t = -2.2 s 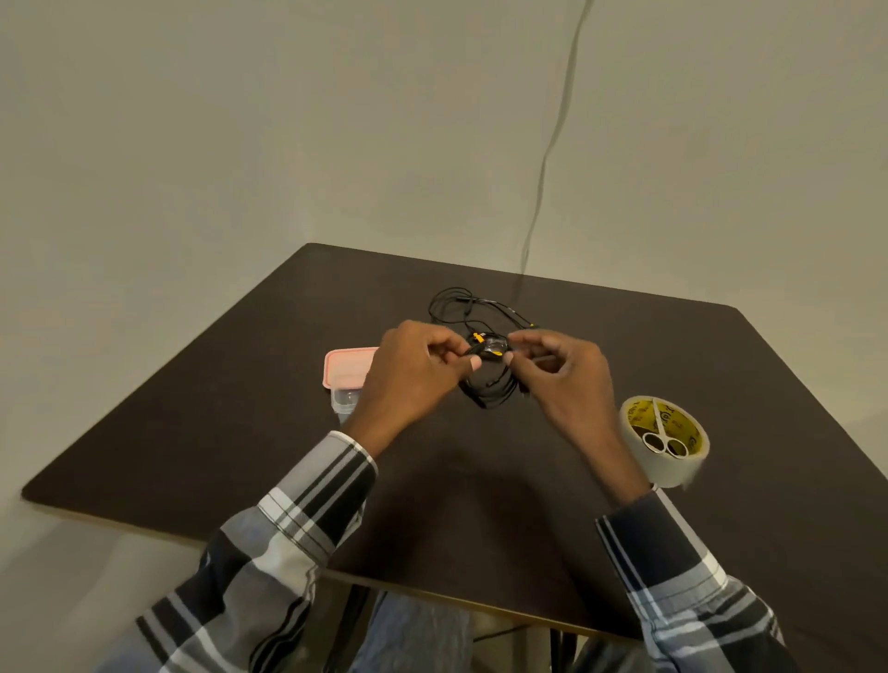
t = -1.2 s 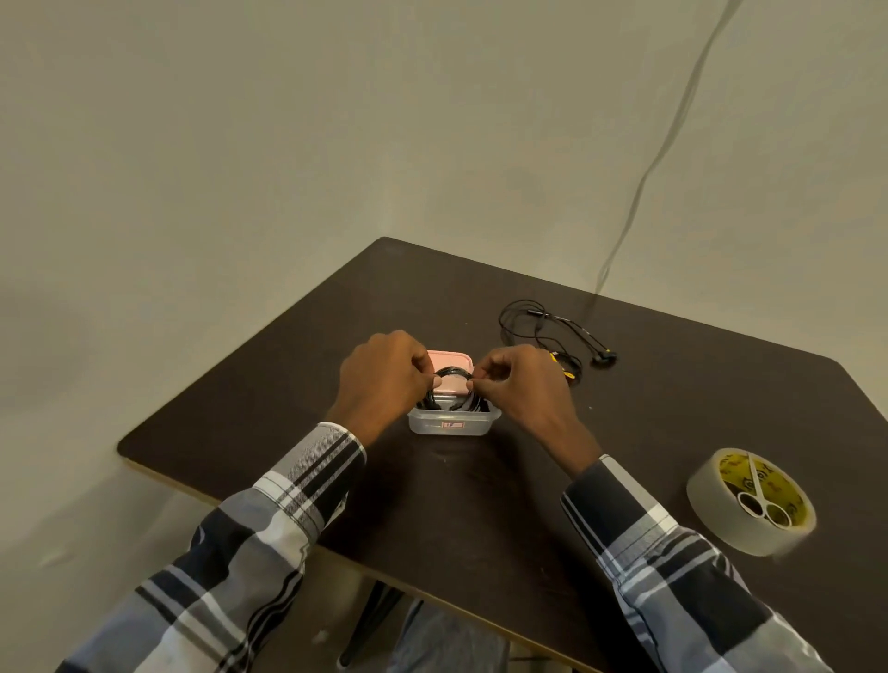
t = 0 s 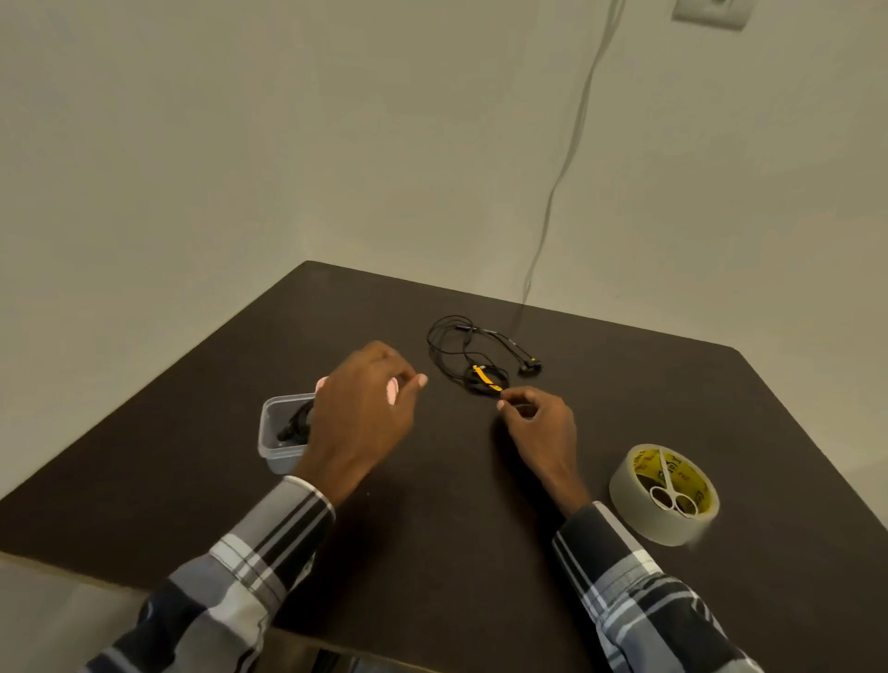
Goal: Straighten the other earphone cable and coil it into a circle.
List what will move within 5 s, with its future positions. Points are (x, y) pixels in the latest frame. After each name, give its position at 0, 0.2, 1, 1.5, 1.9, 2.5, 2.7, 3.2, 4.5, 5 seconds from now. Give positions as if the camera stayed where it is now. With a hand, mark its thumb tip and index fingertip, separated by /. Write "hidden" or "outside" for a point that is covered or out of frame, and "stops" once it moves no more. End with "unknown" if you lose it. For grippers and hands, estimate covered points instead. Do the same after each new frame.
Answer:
black earphones with yellow strap: (477, 355) (477, 355) (479, 352) (496, 363) (505, 387) (522, 396) (526, 370) (514, 352) (506, 370) (513, 340)
left hand: (419, 375)/(407, 379) (477, 402)/(470, 404) (487, 397)/(483, 390) (492, 402)/(490, 395) (529, 412)/(535, 380) (517, 396)/(517, 386) (502, 372)/(505, 368) (530, 304)/(545, 300) (562, 298)/(548, 311) (520, 301)/(505, 317)
right hand: (501, 402)/(501, 394) (519, 390)/(527, 376) (523, 361)/(519, 354) (548, 397)/(541, 391) (543, 421)/(535, 417) (567, 368)/(559, 372) (615, 336)/(604, 334) (594, 375)/(590, 343) (560, 355)/(554, 318) (585, 277)/(573, 275)

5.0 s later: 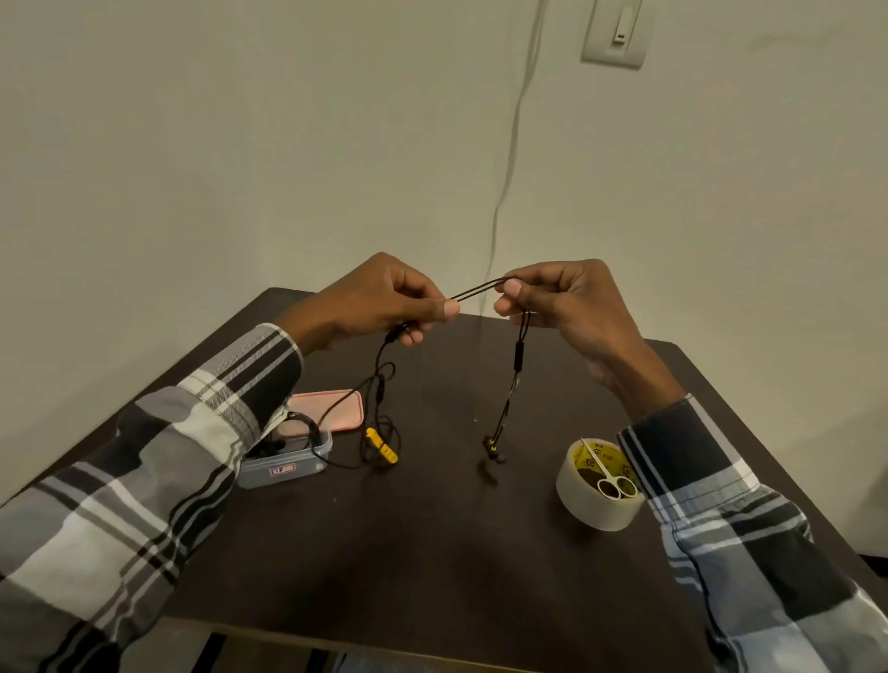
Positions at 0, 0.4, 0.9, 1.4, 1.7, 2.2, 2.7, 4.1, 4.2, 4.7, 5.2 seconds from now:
black earphones with yellow strap: (444, 340) (442, 340) (449, 371) (449, 356) (445, 376) (437, 385) (451, 390) (447, 377) (445, 377) (434, 353) (446, 342)
left hand: (456, 308)/(445, 324) (428, 320)/(433, 326) (467, 299)/(469, 312) (432, 325)/(435, 329) (442, 326)/(442, 328) (451, 321)/(451, 323) (454, 310)/(457, 310) (426, 324)/(433, 323) (424, 327)/(426, 327) (371, 321)/(378, 321) (361, 340)/(371, 332)
right hand: (509, 284)/(500, 283) (534, 303)/(525, 303) (472, 307)/(461, 297) (535, 245)/(523, 242) (490, 343)/(480, 277) (449, 316)/(437, 293) (459, 322)/(448, 313) (485, 321)/(476, 315) (483, 325)/(474, 318) (511, 315)/(505, 307) (564, 283)/(563, 272)

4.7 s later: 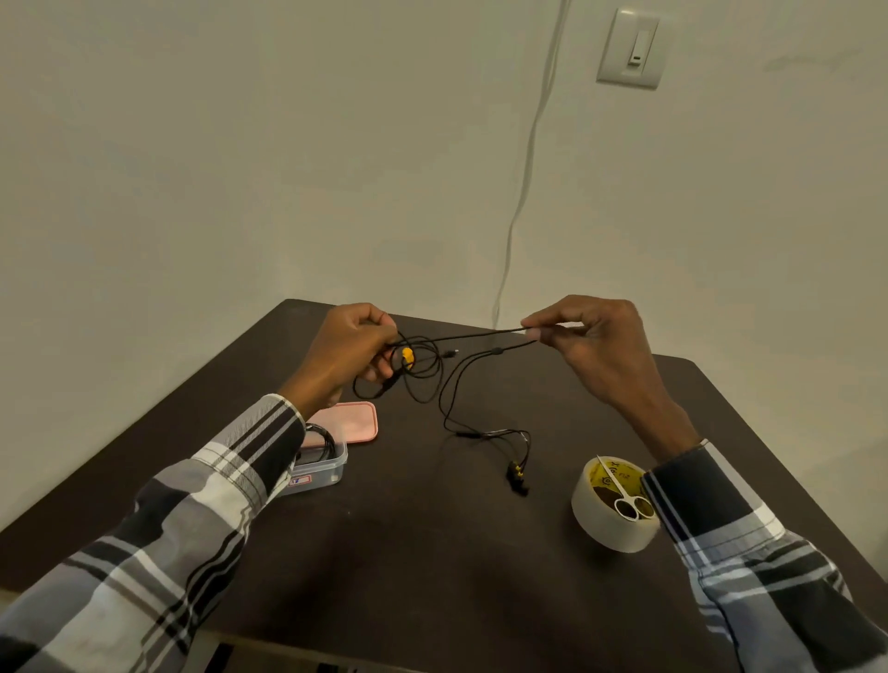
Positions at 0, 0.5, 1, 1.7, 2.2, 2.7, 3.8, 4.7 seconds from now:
black earphones with yellow strap: (451, 368) (463, 357) (454, 388) (467, 385) (473, 362) (458, 350) (462, 399) (458, 424)
left hand: (389, 335)/(396, 335) (378, 353)/(388, 346) (401, 335)/(412, 323) (451, 334)/(457, 321) (413, 315)/(429, 311) (379, 305)/(375, 293) (463, 308)/(503, 301) (482, 346)/(470, 354)
right hand: (529, 331)/(522, 323) (582, 300)/(581, 289) (546, 414)/(519, 390) (450, 360)/(462, 359) (526, 295)/(515, 298) (575, 290)/(568, 304) (448, 346)/(475, 339) (463, 380)/(457, 367)

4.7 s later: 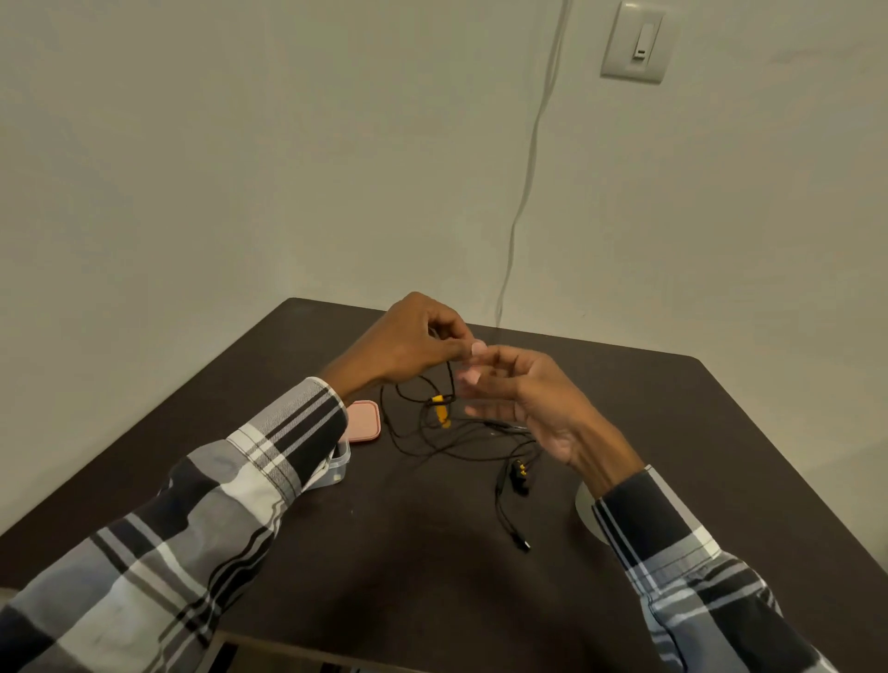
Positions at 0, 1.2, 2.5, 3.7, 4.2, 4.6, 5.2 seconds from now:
black earphones with yellow strap: (461, 423) (481, 416) (477, 389) (491, 395) (495, 383) (489, 393) (500, 400)
left hand: (485, 345)/(473, 353) (463, 396)/(471, 394) (457, 418)/(464, 404) (470, 371)/(469, 351) (473, 408)/(472, 396) (444, 352)/(455, 351) (455, 325)/(451, 350)
right hand: (465, 378)/(460, 365) (517, 306)/(513, 304) (510, 299)/(499, 309) (465, 377)/(473, 367) (499, 320)/(523, 313) (504, 356)/(532, 376) (531, 345)/(535, 353)

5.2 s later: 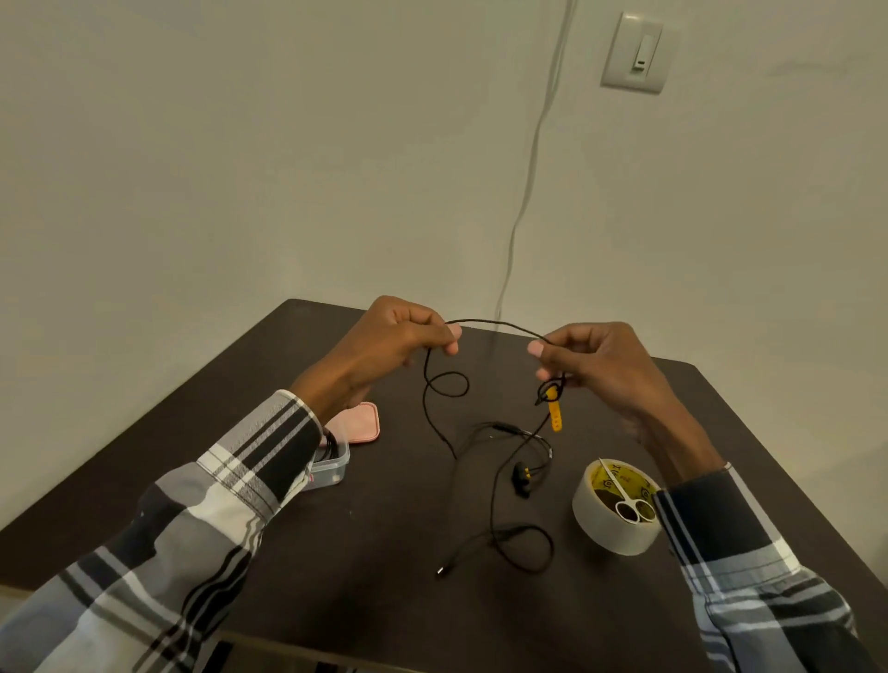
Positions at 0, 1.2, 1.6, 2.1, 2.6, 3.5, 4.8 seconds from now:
black earphones with yellow strap: (499, 402) (519, 343) (500, 353) (491, 358) (564, 301) (576, 288) (499, 288)
left hand: (456, 328)/(452, 353) (407, 258)/(427, 273) (433, 239)/(453, 268) (484, 272)/(484, 290) (451, 323)/(453, 344) (423, 400)/(426, 395) (372, 239)/(381, 241)
right hand: (531, 348)/(535, 356) (624, 276)/(622, 282) (563, 305)/(557, 295) (557, 217)/(544, 239) (712, 159)/(682, 179) (694, 113)/(665, 136) (598, 183)/(595, 211)

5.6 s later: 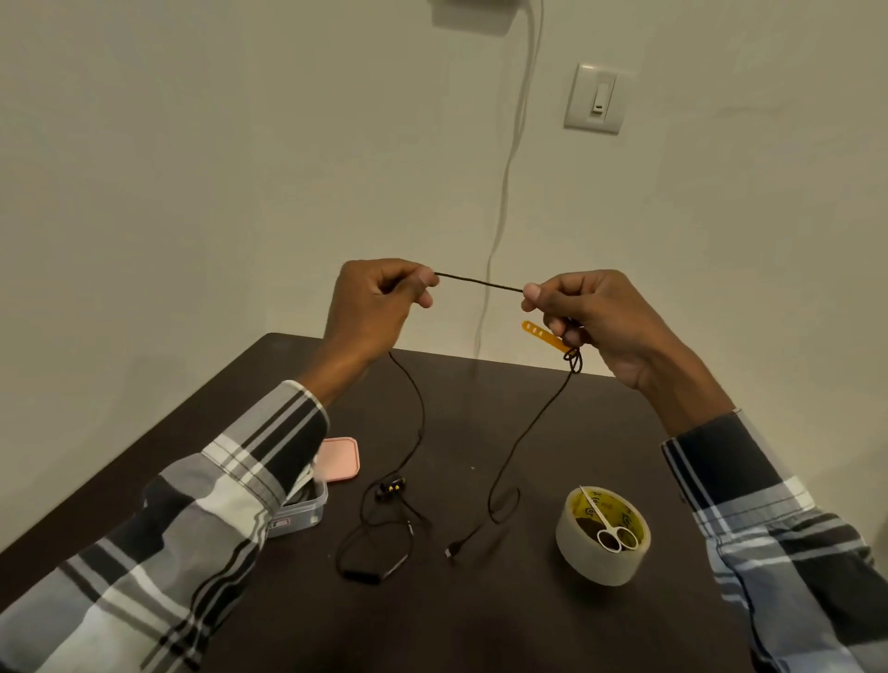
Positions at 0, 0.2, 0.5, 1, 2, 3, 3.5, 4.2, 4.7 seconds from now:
black earphones with yellow strap: (479, 368) (477, 374) (470, 431) (463, 428) (464, 404) (457, 393) (457, 395) (452, 394) (447, 422)
left hand: (426, 267)/(438, 277) (408, 285)/(422, 300) (498, 328)/(497, 338) (483, 313)/(483, 322) (459, 269)/(457, 269) (423, 239)/(419, 242) (427, 242)/(422, 243) (438, 246)/(434, 246) (429, 350)/(429, 333)
right hand: (526, 287)/(526, 310) (529, 312)/(527, 322) (490, 345)/(487, 347) (484, 373)/(486, 340) (502, 367)/(491, 372) (516, 393)/(527, 380) (504, 390)/(534, 394) (503, 380)/(495, 377) (510, 370)/(503, 372)

